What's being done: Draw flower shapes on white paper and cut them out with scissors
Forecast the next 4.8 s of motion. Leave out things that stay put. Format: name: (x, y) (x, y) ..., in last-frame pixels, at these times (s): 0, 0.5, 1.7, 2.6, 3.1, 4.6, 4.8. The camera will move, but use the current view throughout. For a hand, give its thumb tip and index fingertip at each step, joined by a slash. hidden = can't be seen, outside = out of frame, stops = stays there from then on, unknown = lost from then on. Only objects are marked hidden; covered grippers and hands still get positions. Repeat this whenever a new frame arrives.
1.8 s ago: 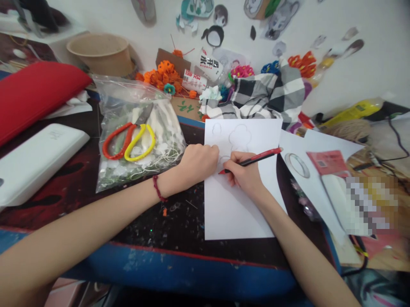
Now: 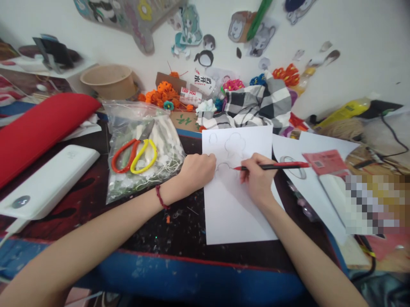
red and black pen: (272, 166) (272, 164) (247, 170) (247, 170) (245, 171) (263, 164) (263, 165)
right hand: (244, 162)/(252, 172) (248, 150)/(255, 153) (223, 166)/(232, 175) (223, 168)/(233, 176) (222, 169)/(231, 178) (242, 162)/(250, 170) (242, 163)/(250, 170)

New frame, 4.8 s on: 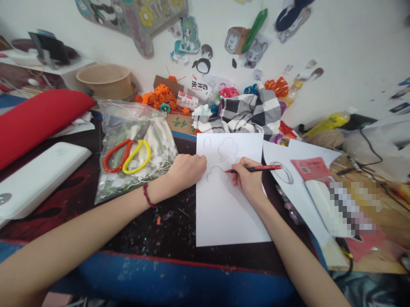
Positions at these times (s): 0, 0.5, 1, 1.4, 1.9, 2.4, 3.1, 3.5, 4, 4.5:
red and black pen: (253, 169) (257, 168) (256, 169) (256, 168) (256, 169) (258, 168) (240, 179) (237, 180) (237, 180) (240, 179)
right hand: (234, 166)/(241, 173) (236, 168)/(245, 175) (236, 170)/(244, 177) (237, 168)/(244, 176) (238, 168)/(245, 175) (237, 163)/(244, 171) (217, 170)/(225, 184) (215, 171)/(222, 183) (215, 172)/(222, 184) (219, 175)/(227, 185)

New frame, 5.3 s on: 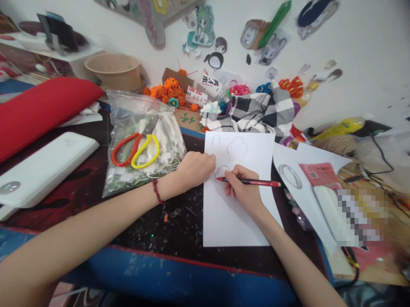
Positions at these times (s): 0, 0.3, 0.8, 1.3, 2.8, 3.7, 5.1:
red and black pen: (248, 182) (249, 181) (281, 183) (253, 189) (256, 191) (255, 192) (260, 192)
right hand: (225, 171)/(233, 184) (226, 175)/(235, 186) (257, 166)/(263, 171) (230, 177)/(239, 190) (233, 179)/(243, 193) (231, 181)/(243, 192) (235, 183)/(247, 193)

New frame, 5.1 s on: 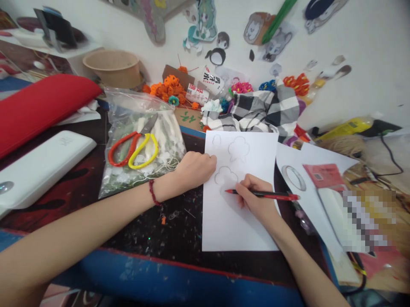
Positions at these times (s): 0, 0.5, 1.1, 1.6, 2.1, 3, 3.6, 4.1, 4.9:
red and black pen: (262, 194) (265, 190) (265, 185) (265, 186) (268, 186) (271, 186) (267, 187) (272, 187) (271, 187)
right hand: (235, 184)/(248, 195) (239, 177)/(251, 190) (237, 176)/(249, 190) (238, 178)/(249, 191) (240, 180)/(251, 192) (243, 182)/(256, 193) (239, 179)/(250, 192) (244, 181)/(256, 193) (243, 183)/(256, 195)

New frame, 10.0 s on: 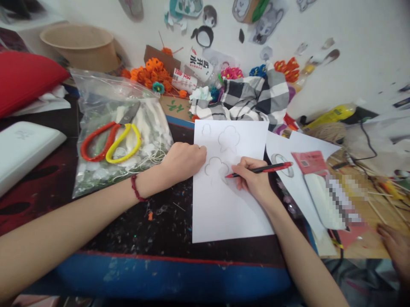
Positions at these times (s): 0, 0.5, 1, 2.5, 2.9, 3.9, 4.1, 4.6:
red and black pen: (258, 171) (257, 173) (261, 174) (298, 166) (281, 171) hidden hidden hidden
white paper with flower sketches: (231, 178) (231, 178) (231, 178) (231, 178) (230, 173) (213, 155) (215, 154) (212, 157)
left hand: (203, 154)/(196, 158) (203, 154)/(196, 158) (202, 154)/(196, 158) (193, 148)/(195, 150) (205, 135)/(200, 127) (167, 96)/(166, 93) (166, 95)/(167, 95) (168, 99)/(169, 100)
right hand: (233, 167)/(244, 178) (231, 166)/(240, 177) (234, 165)/(243, 177) (275, 150)/(277, 164) (262, 157)/(260, 169) (257, 165)/(249, 159) (259, 160)/(254, 151) (266, 157)/(246, 157)

